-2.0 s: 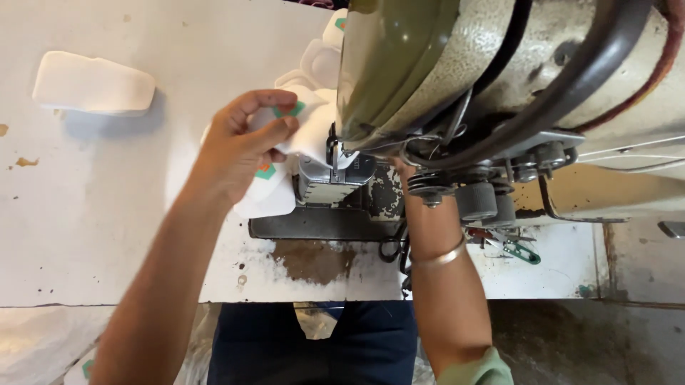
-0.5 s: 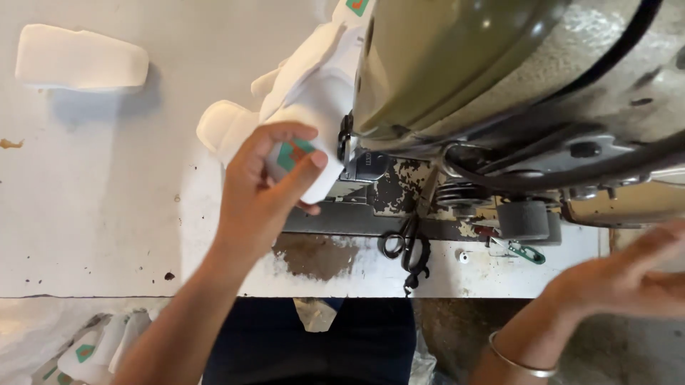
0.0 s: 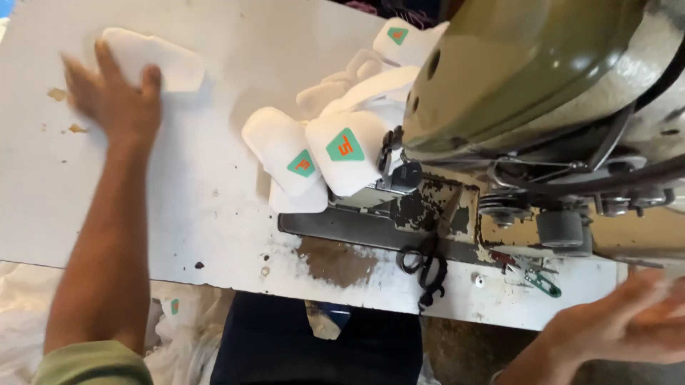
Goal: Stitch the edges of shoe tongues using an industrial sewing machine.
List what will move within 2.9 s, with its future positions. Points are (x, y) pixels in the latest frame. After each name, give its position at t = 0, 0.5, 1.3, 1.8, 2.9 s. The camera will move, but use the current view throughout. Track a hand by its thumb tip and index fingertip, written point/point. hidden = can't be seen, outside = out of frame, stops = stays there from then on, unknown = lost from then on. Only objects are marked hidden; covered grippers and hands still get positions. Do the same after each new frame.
white shoe tongue with green logo: (153, 61) (281, 337) (316, 342) (321, 351) (350, 158)
left hand: (153, 64)/(99, 26) (265, 311)/(256, 307) (318, 356)/(333, 349) (335, 358)/(343, 336) (364, 208)/(364, 149)
right hand: (647, 278)/(678, 278) (338, 292)/(307, 291) (384, 287)/(377, 279) (388, 298)/(380, 289) (540, 249)/(578, 251)

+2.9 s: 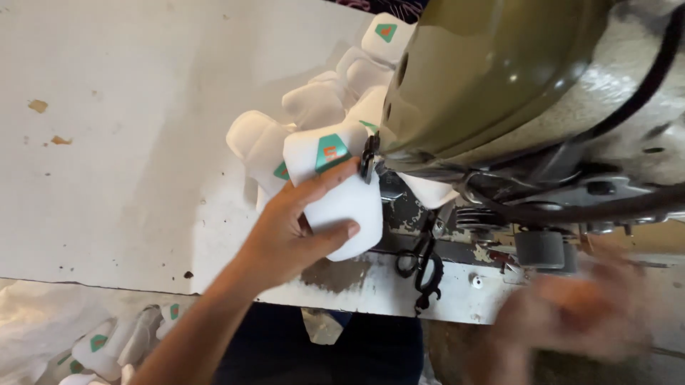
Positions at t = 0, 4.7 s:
left hand: (354, 228)/(352, 162) outside
right hand: (540, 257)/(580, 259) (450, 144)/(449, 148)

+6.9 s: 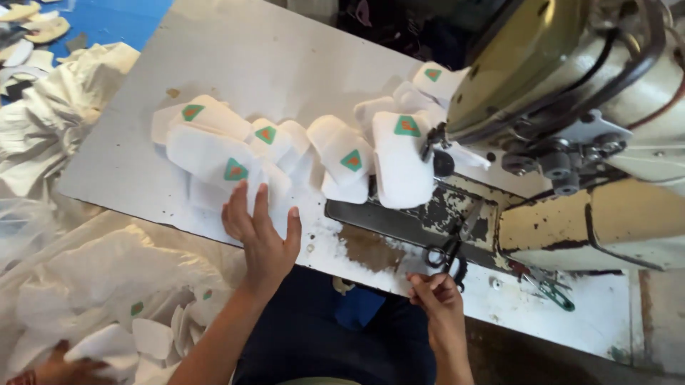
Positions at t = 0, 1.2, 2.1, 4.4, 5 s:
white shoe tongue with green logo: (402, 158) (402, 158) (428, 128) stops
bunch of white shoe tongues: (225, 150) (250, 121) (277, 118) stops
white shoe tongue with green logo: (212, 155) (240, 131) (296, 100) (260, 122) (312, 167)
left hand: (293, 209)/(261, 187) (290, 167)/(241, 136) (424, 152)/(431, 125) (286, 152)/(243, 128) (305, 194)/(302, 178)
right hand: (420, 280)/(431, 287) (403, 260)/(398, 264) (438, 171)/(451, 183) unknown

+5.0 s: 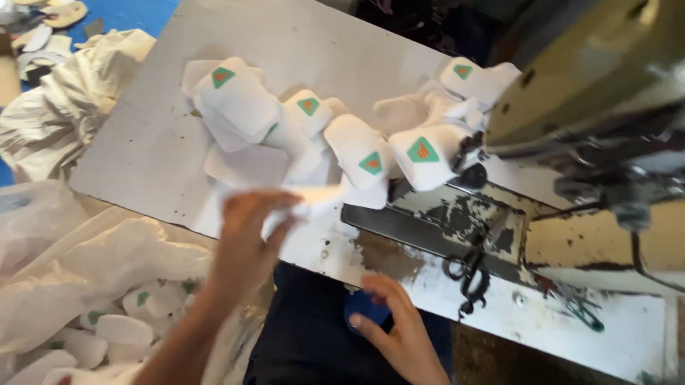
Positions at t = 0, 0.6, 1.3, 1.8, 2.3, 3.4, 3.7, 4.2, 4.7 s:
white shoe tongue with green logo: (300, 200) (388, 297) (421, 274) (449, 186) (470, 167) (440, 157) (443, 160) (438, 177) (455, 150)
left hand: (299, 220)/(295, 203) (375, 299)/(387, 277) (418, 305)/(430, 273) (456, 231)/(449, 176) (455, 219)/(466, 166) (456, 206)/(447, 162) (415, 179)/(402, 155) (437, 223)/(433, 200) (455, 179)/(453, 156)
right hand: (358, 313)/(366, 288) (407, 305)/(399, 294) (439, 282)/(434, 268) (471, 201)/(488, 210) outside (476, 201)/(491, 223) (478, 197)/(493, 224) (466, 206)/(488, 223) outside

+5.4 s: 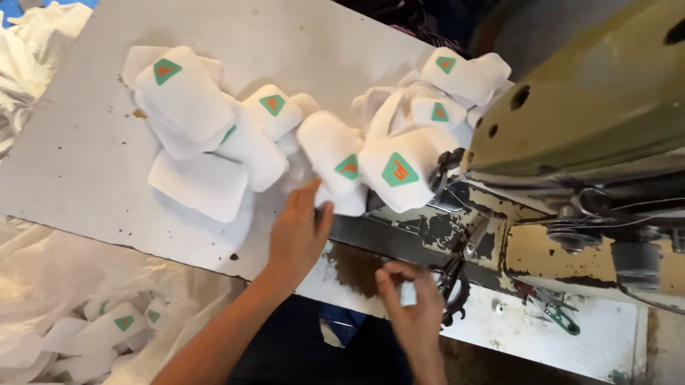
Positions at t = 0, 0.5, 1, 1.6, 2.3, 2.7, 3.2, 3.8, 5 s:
white shoe tongue with green logo: (198, 185) (198, 185) (319, 312) (345, 289) (385, 225) (398, 194) (396, 190) (399, 159) (393, 172)
small stack of white shoe tongues: (334, 160) (367, 93) stops
left hand: (327, 201)/(314, 175) (279, 199)/(248, 173) (281, 266)/(295, 251) (353, 299)/(364, 279) (430, 274)/(421, 221) (431, 239)/(426, 177) (418, 240)/(423, 178) (407, 195)/(430, 145) (409, 218)/(406, 189)
right hand: (385, 273)/(395, 267) (362, 316)/(368, 311) (349, 303)/(355, 268) (379, 302)/(375, 288) (427, 235)/(436, 220) (481, 239)/(496, 225) (684, 345)/outside (431, 208)/(447, 233) (517, 254)/(532, 255)

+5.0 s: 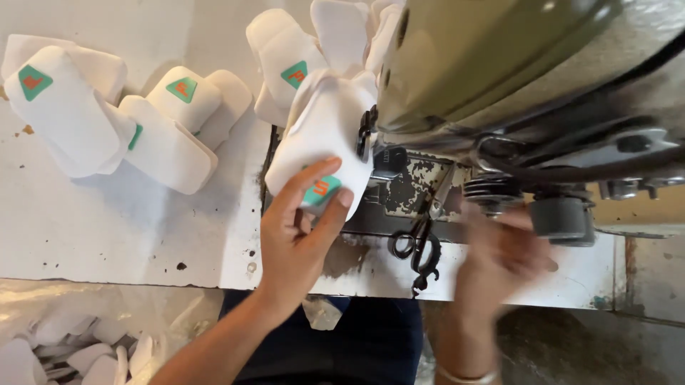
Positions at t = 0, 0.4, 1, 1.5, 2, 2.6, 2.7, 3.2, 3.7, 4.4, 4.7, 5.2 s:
white shoe tongue with green logo: (323, 148) (350, 144) (329, 129) (329, 129) (329, 129) (329, 129) hidden hidden hidden hidden hidden hidden
white shoe tongue with green logo: (64, 109) (64, 109) (49, 117) (294, 267) (331, 263) (342, 147) (340, 147) (343, 144) (324, 114) (324, 165) (329, 145) (334, 137)
left hand: (345, 199)/(338, 166) (321, 179)/(310, 141) (102, 134)/outside (297, 277)/(281, 242) (355, 306)/(362, 266) (373, 199)/(360, 127) (364, 198)/(356, 128) (353, 195)/(361, 128) (338, 152)/(350, 91) (335, 214)/(324, 189) (347, 194)/(335, 161) (339, 171)/(334, 139)
right hand: (475, 214)/(490, 214) (626, 273)/(663, 272) (339, 256)/(348, 247) (321, 266)/(313, 253) (369, 252)/(355, 245) (473, 210)/(492, 201) (587, 216)/(617, 214) (456, 205)/(461, 200) (369, 169)/(390, 191) (377, 172)/(398, 192) (387, 183)/(408, 196) (644, 250)/(673, 262)

